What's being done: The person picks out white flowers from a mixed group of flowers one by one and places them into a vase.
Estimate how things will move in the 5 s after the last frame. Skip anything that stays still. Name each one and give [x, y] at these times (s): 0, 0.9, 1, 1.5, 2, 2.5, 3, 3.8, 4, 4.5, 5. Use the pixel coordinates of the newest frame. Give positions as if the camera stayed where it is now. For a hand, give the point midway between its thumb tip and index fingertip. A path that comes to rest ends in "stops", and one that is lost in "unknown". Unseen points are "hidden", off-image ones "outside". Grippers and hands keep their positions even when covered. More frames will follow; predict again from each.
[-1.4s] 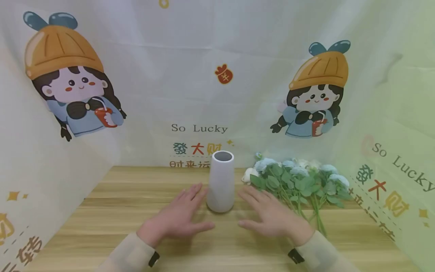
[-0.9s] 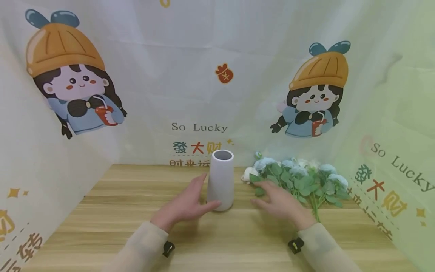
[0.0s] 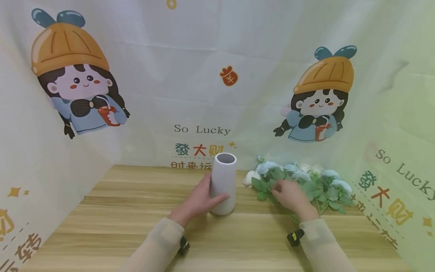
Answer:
white rose with leafy stem: [261, 187] [263, 187] [263, 186] [263, 180] [263, 168] [259, 160] [259, 152] [257, 139] [258, 134] [271, 124] [289, 126]
right hand: [264, 186] [272, 199] [272, 198] [269, 195] [269, 185] [263, 174] [259, 170] [254, 159] [253, 154] [256, 141] [252, 143]

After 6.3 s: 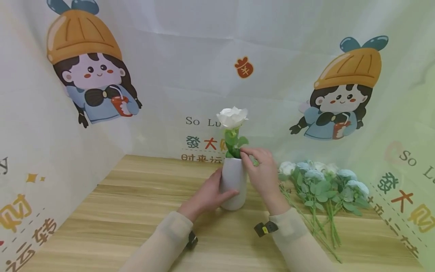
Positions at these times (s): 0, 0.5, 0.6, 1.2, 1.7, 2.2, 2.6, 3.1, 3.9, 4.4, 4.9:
pale blue flower sprig: [273, 183] [273, 183] [273, 183] [273, 183] [275, 183] [268, 181] [261, 183] stops
pale blue flower sprig: [315, 184] [315, 184] [315, 184] [315, 184] [315, 184] [315, 184] [315, 184] [314, 181] [313, 181] [312, 176] [312, 159]
right hand: [235, 150] [261, 155] [269, 157] [284, 167] [279, 194] [270, 192] [275, 187] [304, 192] [300, 197] [300, 189] [303, 171]

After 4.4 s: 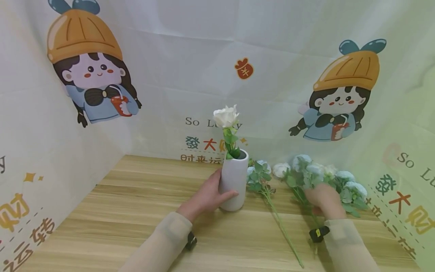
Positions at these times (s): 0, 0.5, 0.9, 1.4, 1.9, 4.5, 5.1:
pale blue flower sprig: [311, 177] [311, 160] [289, 158] [273, 176] [265, 178] stops
white rose with leafy stem: [293, 182] [293, 182] [293, 182] [293, 182] [293, 182] [296, 173] [295, 159]
right hand: [299, 190] [302, 172] [281, 172] [268, 181] [259, 188] [289, 192] [288, 181]

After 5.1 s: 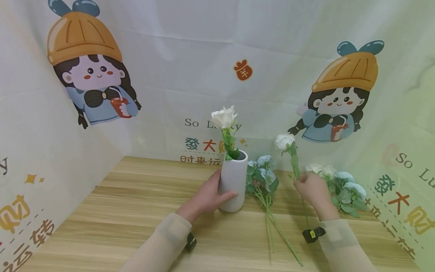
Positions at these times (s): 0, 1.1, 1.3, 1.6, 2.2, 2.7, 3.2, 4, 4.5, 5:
white rose with leafy stem: [294, 159] [298, 147] [298, 145] [297, 142] [297, 142] [298, 138] [290, 125] [297, 129] [282, 126] [257, 129]
right hand: [287, 181] [289, 167] [288, 165] [287, 164] [286, 164] [286, 160] [278, 149] [264, 136] [250, 141] [241, 148]

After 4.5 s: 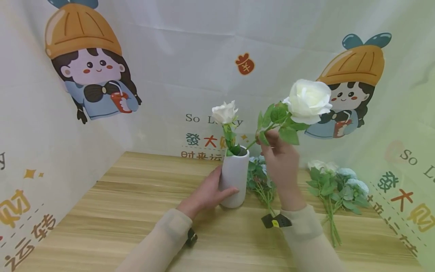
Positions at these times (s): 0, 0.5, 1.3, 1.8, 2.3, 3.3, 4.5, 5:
white rose with leafy stem: [284, 122] [258, 125] [248, 130] [238, 142] stops
white rose with leafy stem: [322, 179] [322, 179] [322, 179] [322, 179] [322, 179] hidden [316, 181] [312, 179]
right hand: [252, 138] [242, 144] [239, 146] [240, 149] [242, 150] [285, 161] [308, 196] [307, 194]

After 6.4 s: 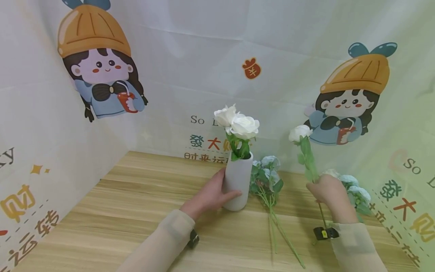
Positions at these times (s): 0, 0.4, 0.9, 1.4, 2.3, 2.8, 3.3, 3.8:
white rose with leafy stem: [308, 159] [306, 150] [306, 145] [304, 142] [302, 124] [291, 109] [316, 116] [311, 120]
right hand: [301, 185] [299, 178] [298, 170] [297, 167] [288, 152] [277, 141] [278, 135] [270, 137]

